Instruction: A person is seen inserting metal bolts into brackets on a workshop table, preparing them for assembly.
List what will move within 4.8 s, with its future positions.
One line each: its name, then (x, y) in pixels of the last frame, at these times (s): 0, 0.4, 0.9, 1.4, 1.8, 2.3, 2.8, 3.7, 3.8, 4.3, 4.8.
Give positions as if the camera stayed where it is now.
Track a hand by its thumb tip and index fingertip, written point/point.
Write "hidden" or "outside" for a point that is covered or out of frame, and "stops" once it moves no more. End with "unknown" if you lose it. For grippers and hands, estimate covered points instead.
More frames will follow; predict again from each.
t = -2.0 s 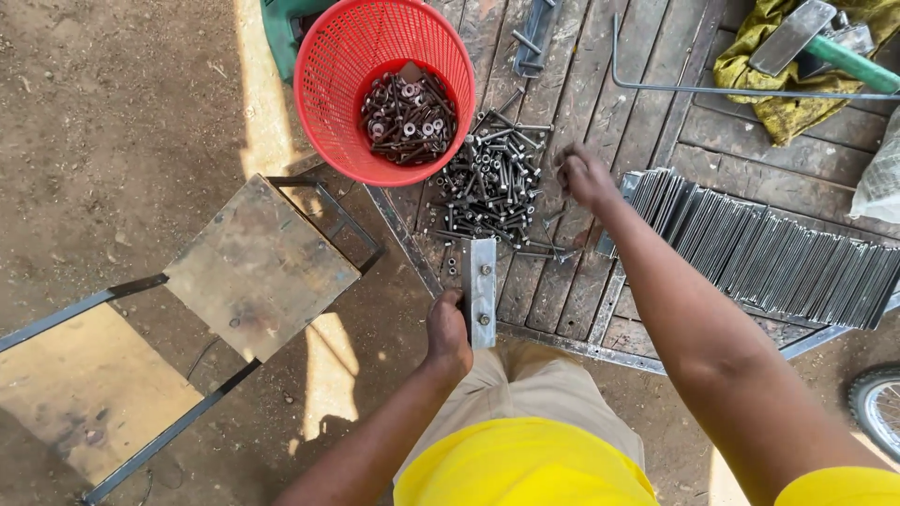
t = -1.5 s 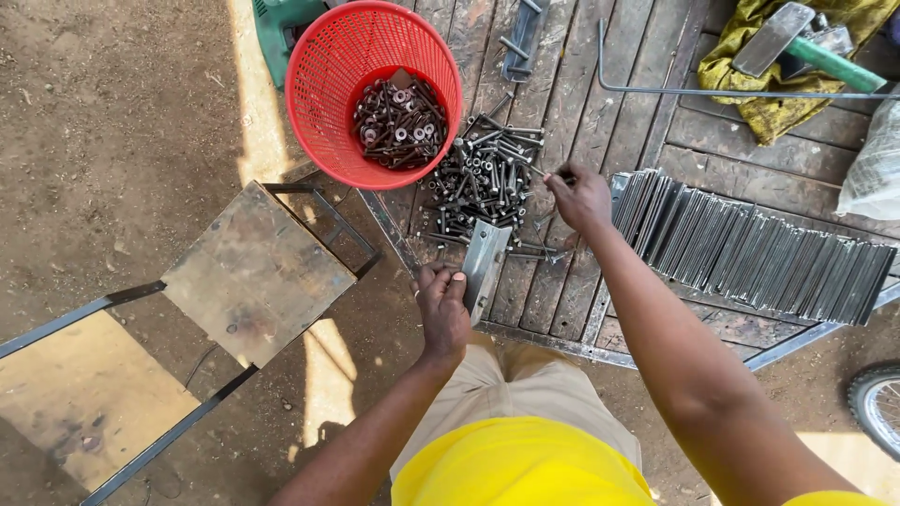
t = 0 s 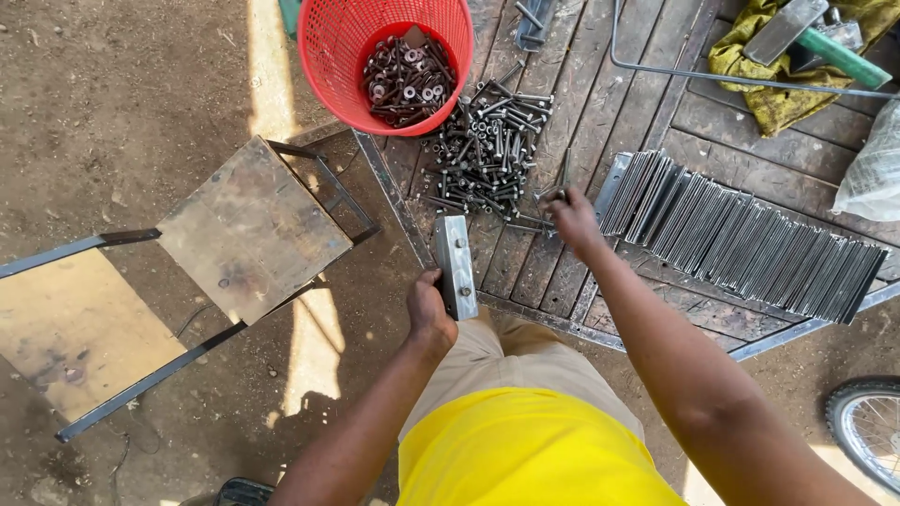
steel angle bracket: (456, 267) (453, 269) (446, 275) (471, 248) (474, 264) (449, 260) (505, 249) (496, 248) stops
long steel bolt: hidden hidden hidden hidden hidden hidden (522, 228) (508, 246) (506, 248) (515, 250) (522, 251)
left hand: (445, 263)/(451, 265) (443, 261)/(448, 263) (433, 274)/(437, 276) (479, 262)/(476, 264) (472, 282)/(472, 287) (449, 264)/(450, 268) (493, 255)/(497, 250) (444, 235)/(502, 219) (483, 243)/(502, 223) (462, 246)/(468, 265) (458, 243)/(450, 234)
right hand: (550, 209)/(546, 203) (501, 204)/(518, 202) (469, 215)/(479, 199) (499, 203)/(509, 190) (434, 174)/(432, 169) (471, 158)/(466, 160) (522, 237)/(523, 231) (499, 277)/(504, 266) (504, 258)/(510, 247) (494, 268)/(498, 267) (511, 264)/(511, 255)

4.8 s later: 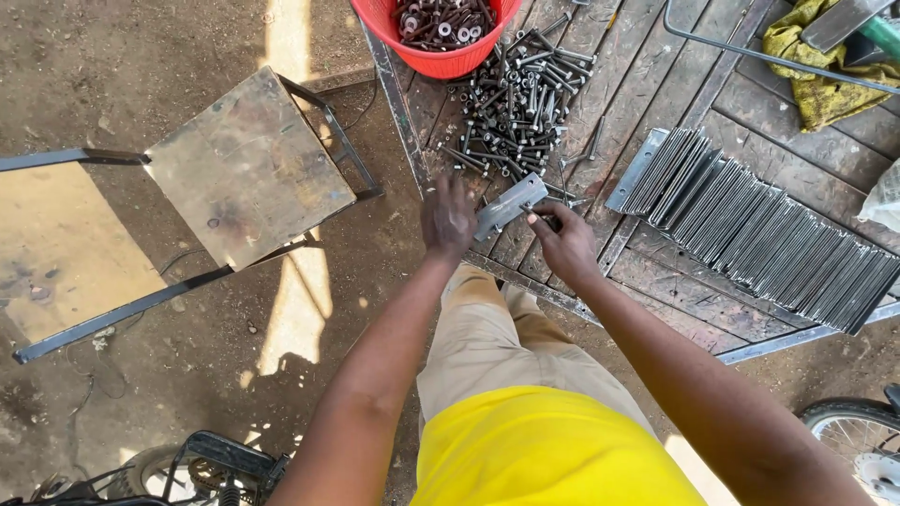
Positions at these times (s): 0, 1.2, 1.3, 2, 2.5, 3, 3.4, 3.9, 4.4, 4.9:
steel angle bracket: (509, 207) (526, 231) (529, 241) (546, 194) (550, 189) (563, 200) (564, 175) (645, 36) outside outside
long steel bolt: (539, 212) (552, 198) (542, 197) (542, 156) (564, 164) (587, 172) (586, 141) (620, 32) outside outside
left hand: (471, 196)/(464, 186) (536, 219)/(533, 219) (548, 230)/(541, 229) (548, 182)/(544, 185) (551, 173)/(549, 178) (558, 166)/(571, 178) (551, 140)/(568, 151) (523, 92)/(537, 102) (469, 166)/(478, 175) (483, 166)/(494, 168)
right hand: (525, 224)/(526, 216) (555, 209)/(558, 204) (556, 210)/(561, 207) (556, 246)/(562, 239) (546, 248)/(577, 236) (594, 160)/(581, 177) (594, 152)/(577, 156) (653, 24)/(652, 33) outside (596, 2)/outside

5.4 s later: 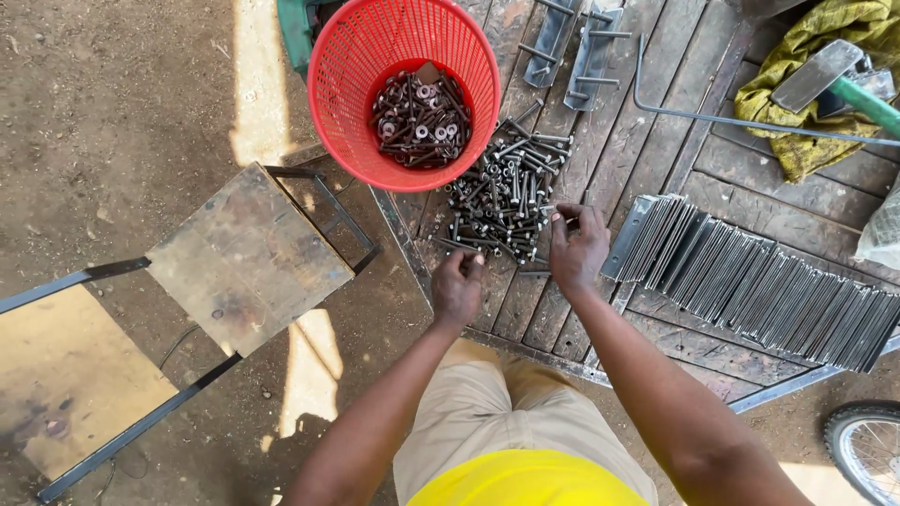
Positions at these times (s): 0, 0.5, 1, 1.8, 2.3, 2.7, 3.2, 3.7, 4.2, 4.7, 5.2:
steel angle bracket: (626, 236) (626, 236) (626, 236) (626, 236) (626, 236) (632, 237) (606, 242) (597, 301) (592, 349) (574, 321) (605, 350)
long steel bolt: hidden hidden hidden hidden (651, 301) (708, 333) (713, 322) (695, 325) (668, 336) (655, 339) (627, 302)
long steel bolt: hidden hidden hidden hidden (670, 294) (727, 327) (742, 315) (732, 311) (725, 325) hidden hidden
left hand: (479, 263)/(481, 263) (499, 232)/(501, 229) (510, 245)/(512, 242) (584, 273)/(588, 261) (633, 240)/(629, 233) (631, 238)/(626, 240) (603, 235)/(607, 239) (579, 283)/(588, 287) (588, 332)/(595, 350) (578, 308)/(584, 320) (598, 350)/(600, 355)
right hand: (559, 214)/(560, 210) (516, 229)/(524, 189) (547, 203)/(544, 188) (599, 269)/(593, 261) (682, 304)/(681, 300) (743, 341)/(739, 337) (747, 328)/(746, 324) (724, 328)/(731, 326) (686, 348)/(700, 351) (665, 366)/(665, 356) (643, 334)/(666, 330)

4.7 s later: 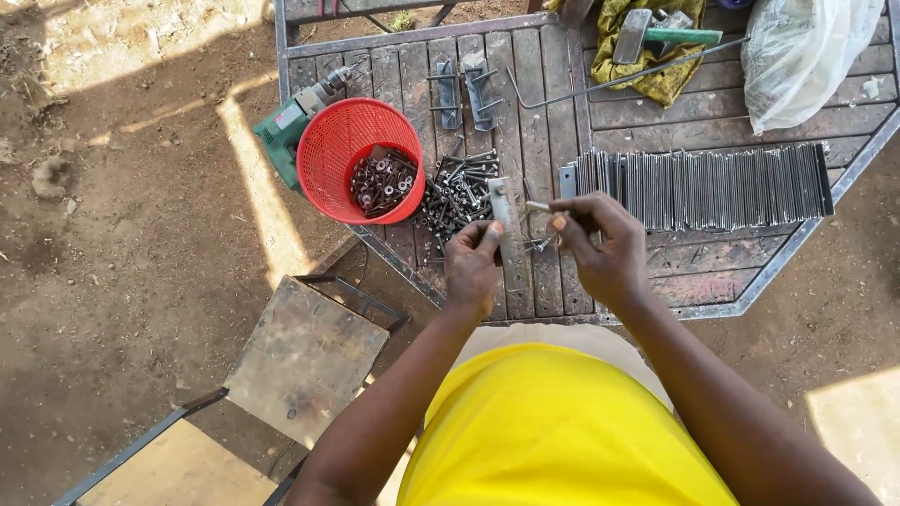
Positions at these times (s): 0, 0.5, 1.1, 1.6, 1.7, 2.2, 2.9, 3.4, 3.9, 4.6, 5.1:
steel angle bracket: (505, 233) (526, 237) (516, 218) (496, 222) (496, 225) (509, 244) (494, 219) (526, 228) (545, 180) (488, 275) (463, 313)
long steel bolt: (539, 207) (512, 194) (537, 205) (525, 209) (527, 209) (527, 222) (489, 195) (526, 207) (542, 163) (492, 248) (462, 285)
long steel bolt: hidden hidden hidden hidden hidden hidden (529, 249) (534, 255) (524, 271) (512, 289) (486, 325)
left hand: (501, 222)/(507, 227) (518, 236)/(524, 241) (498, 234)/(507, 238) (474, 213)/(480, 219) (474, 216)/(478, 223) (492, 229)/(497, 232) (473, 213)/(476, 212) (511, 214)/(510, 212) (529, 158)/(537, 167) (465, 243)/(452, 241) (439, 290)/(455, 292)
right hand: (554, 220)/(550, 214) (531, 207)/(547, 201) (558, 223)/(569, 223) (561, 216)/(569, 216) (570, 212)/(574, 215) (537, 232)/(543, 225) (556, 243)/(555, 240) (542, 251)/(547, 247) (554, 200)/(551, 205) (498, 188)/(498, 185) (468, 181)/(465, 173)

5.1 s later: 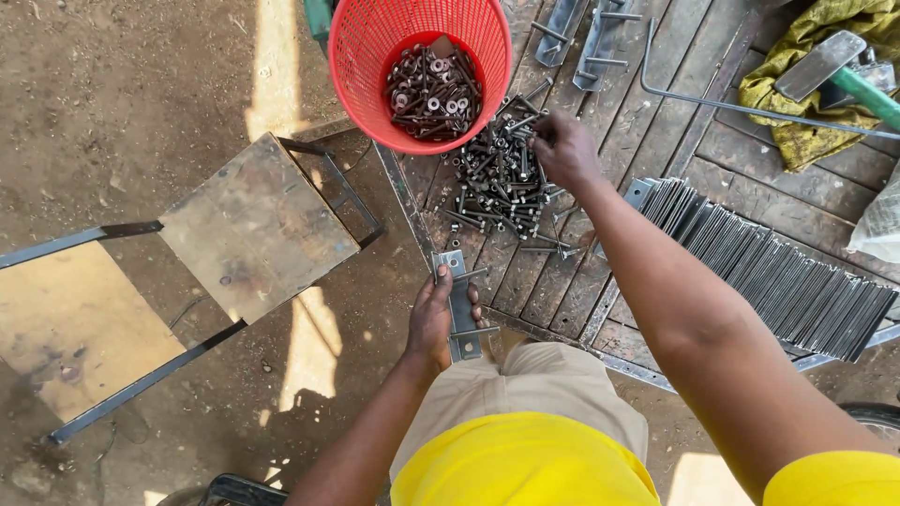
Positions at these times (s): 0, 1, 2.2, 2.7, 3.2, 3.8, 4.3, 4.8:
steel angle bracket: (458, 305) (426, 299) (442, 300) (455, 291) (407, 296) (429, 296) (477, 301) (511, 297)
long steel bolt: (471, 274) (432, 267) (457, 275) (468, 267) (417, 267) (440, 278) (497, 281) (511, 266)
long steel bolt: (477, 332) (450, 316) (460, 326) (469, 317) (430, 319) (431, 336) (462, 335) (497, 334)
long steel bolt: hidden hidden hidden hidden hidden (470, 252) (526, 270) (586, 286)
left hand: (444, 267)/(459, 276) (411, 265)/(423, 277) (442, 269)/(444, 276) (446, 266)/(448, 269) (397, 264)/(408, 274) (437, 255)/(460, 285) (499, 260)/(522, 291) (519, 259)/(564, 263)
right hand: (532, 144)/(534, 131) (508, 201)/(516, 164) (518, 237)/(528, 231) (511, 230)/(511, 232) (449, 228)/(464, 222) (473, 266)/(474, 255) (512, 281)/(519, 257) (589, 307)/(602, 257)

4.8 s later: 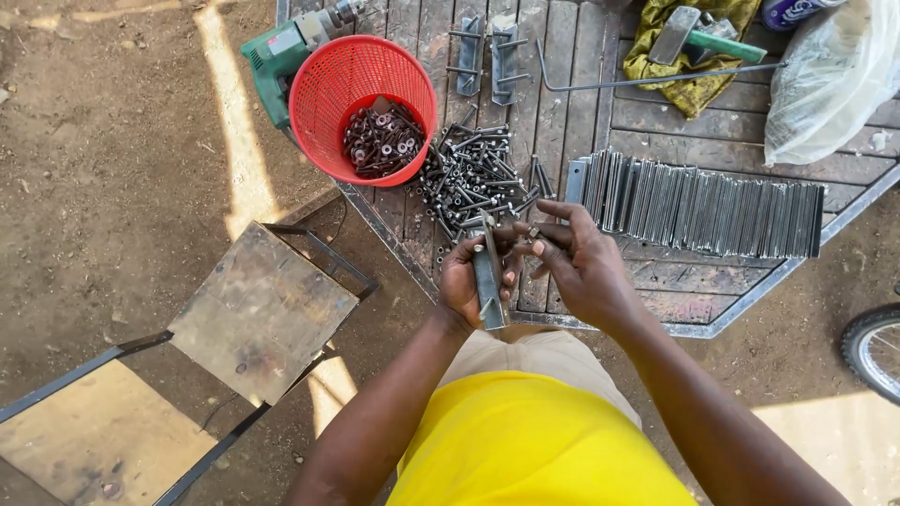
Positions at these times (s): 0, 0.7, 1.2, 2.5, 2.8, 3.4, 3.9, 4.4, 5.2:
steel angle bracket: (487, 273) (478, 244) (493, 248) (539, 282) (558, 301) (482, 322) (438, 315) (414, 308) (438, 280)
long steel bolt: (478, 247) (445, 227) (461, 230) (512, 253) (525, 279) (458, 303) (430, 300) (392, 286) (418, 248)
long steel bolt: (485, 308) (452, 282) (466, 285) (521, 305) (548, 326) (493, 326) (456, 326) (423, 309) (438, 286)
long steel bolt: (533, 233) (549, 240) hidden (574, 255) hidden hidden hidden hidden hidden
left hand: (482, 240)/(519, 231) (460, 202)/(472, 229) (476, 201)/(488, 225) (513, 244)/(534, 254) (530, 268)/(548, 276) (460, 295)/(476, 297) (423, 286)/(438, 293) (396, 287)/(409, 286) (408, 252)/(423, 253)
right hand: (540, 247)/(537, 208) (543, 267)/(549, 252) (537, 270)/(539, 263) (594, 270)/(595, 261) (579, 291)/(576, 291) (518, 285)/(503, 295) (461, 287)/(457, 288) (456, 271)/(454, 266) (468, 261)/(484, 266)

